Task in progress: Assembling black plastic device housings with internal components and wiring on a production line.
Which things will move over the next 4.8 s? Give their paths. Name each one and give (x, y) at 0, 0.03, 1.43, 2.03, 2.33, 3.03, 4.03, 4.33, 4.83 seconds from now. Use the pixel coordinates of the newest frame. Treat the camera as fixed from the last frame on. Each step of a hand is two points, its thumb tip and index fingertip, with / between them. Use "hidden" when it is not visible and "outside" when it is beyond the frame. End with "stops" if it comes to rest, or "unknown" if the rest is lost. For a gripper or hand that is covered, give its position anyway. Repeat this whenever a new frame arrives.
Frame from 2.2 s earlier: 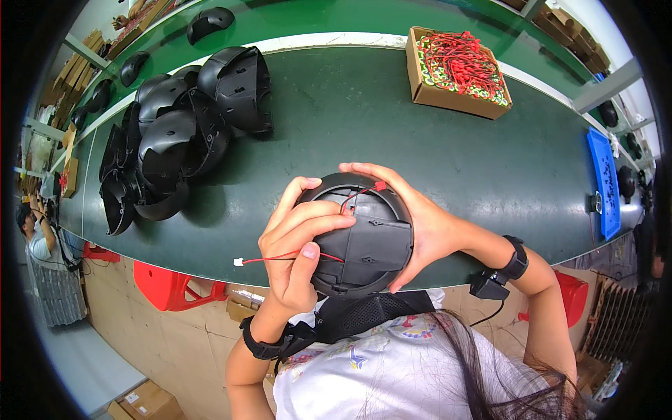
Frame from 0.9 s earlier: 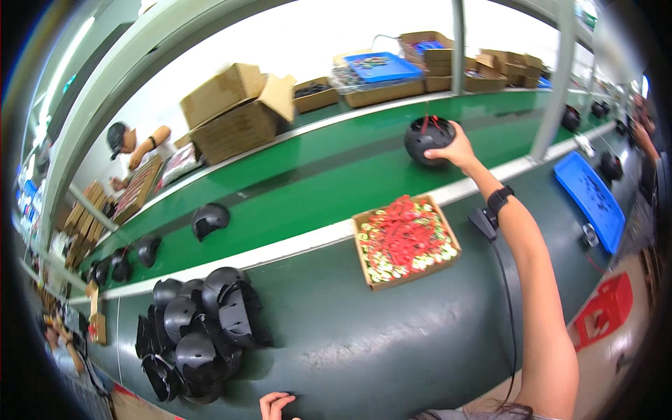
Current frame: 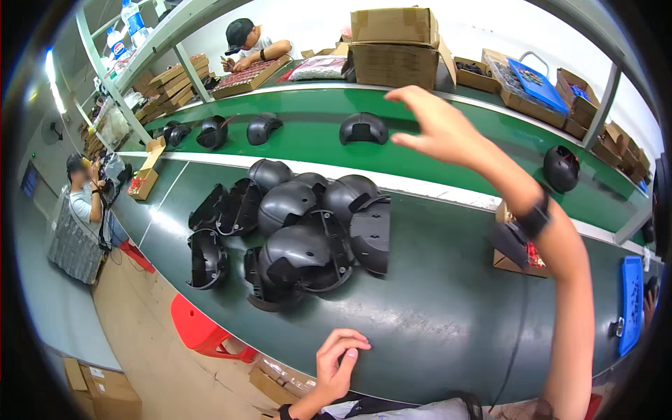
black vented half shell: (264, 128) (264, 128) (275, 132) (221, 169) (236, 254) (235, 263) stops
black half shell with speaker and wire: (212, 135) (212, 135) (212, 135) (212, 135) (212, 135) (246, 135) (281, 195) (374, 355) (427, 354)
left hand: (354, 349)/(366, 345) (353, 351)/(365, 348) (198, 248)/(191, 236) (197, 245)/(189, 235) (199, 241)/(191, 231) (198, 242)/(191, 231) (165, 253)/(162, 247) (275, 381)/(276, 369) (420, 389)/(428, 354)
right hand: (406, 144)/(401, 101) (389, 134)/(384, 96) (294, 137)/(269, 116) (260, 167)/(218, 157) (273, 243)/(223, 227) (261, 142)/(266, 136) (349, 186)/(347, 194) (426, 356)/(419, 353) (444, 375)/(430, 364)

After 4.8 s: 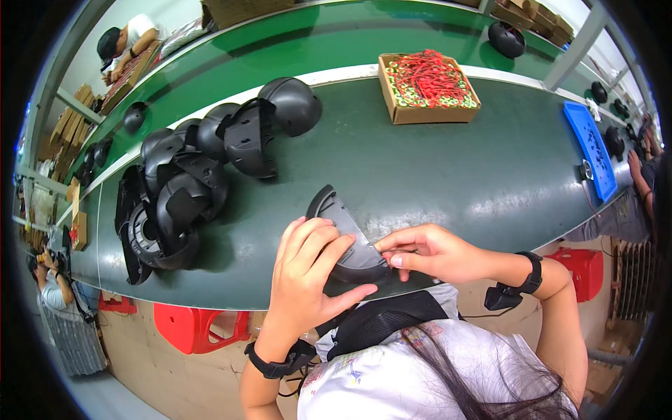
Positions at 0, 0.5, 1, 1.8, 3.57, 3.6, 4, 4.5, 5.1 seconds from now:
black half shell with speaker and wire: (344, 239) (347, 230) (368, 236) (349, 256) (373, 246) (373, 246) (393, 250) (398, 257) (430, 257)
green battery with red wire: hidden hidden hidden hidden (449, 121) (448, 127) (438, 226) (412, 232) (417, 246)
left hand: (372, 288)/(355, 242) (380, 281)/(362, 245) (342, 264)/(357, 249) (312, 287)/(329, 269) (334, 274)/(345, 259) (334, 273)/(345, 258) (314, 265)/(360, 257) (354, 294)/(384, 276) (404, 301)/(410, 281)
right hand: (390, 261)/(371, 255) (399, 263)/(380, 252) (407, 177)/(396, 153) (468, 61)/(460, 57) (477, 114)/(446, 104) (472, 129)/(440, 110) (435, 199)/(434, 210) (421, 234)/(418, 226) (414, 253)/(419, 240)

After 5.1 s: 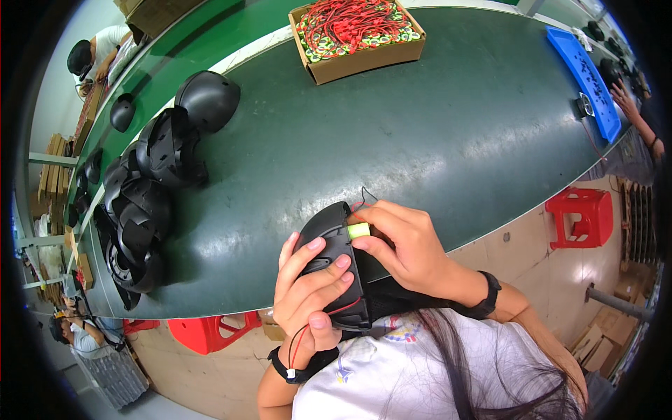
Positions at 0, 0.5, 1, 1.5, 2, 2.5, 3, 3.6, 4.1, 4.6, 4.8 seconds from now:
black half shell with speaker and wire: (334, 267) (334, 273) (328, 263) (331, 261) (331, 268) (285, 274) (211, 284) (202, 273) (197, 275) (231, 255) (233, 255)
black plastic half shell: (122, 111) (122, 111) (122, 111) (122, 111) (122, 111) (122, 111) (122, 111) (147, 88) (242, 167) (324, 231) (327, 236)
green battery with red wire: (358, 230) (365, 238) (351, 226) (356, 229) (361, 232) (306, 239) hidden hidden hidden hidden hidden
left hand: (323, 313)/(351, 276) (319, 313)/(349, 281) (322, 298)/(340, 264) (347, 287)/(357, 254) (320, 289)/(343, 247) (246, 295)/(295, 256) (191, 300)/(221, 267) (208, 297)/(223, 268) (187, 279)/(203, 251) (217, 266)/(249, 235) (218, 270)/(251, 238)
right hand: (354, 240)/(361, 222) (373, 244)/(341, 211) (375, 231)/(373, 216) (362, 276)/(374, 255) (368, 243)/(345, 213) (319, 238)/(282, 198) (123, 76)/(131, 48) (168, 75)/(163, 44) (273, 175)/(166, 153) (330, 286)/(257, 181) (330, 288)/(257, 184)

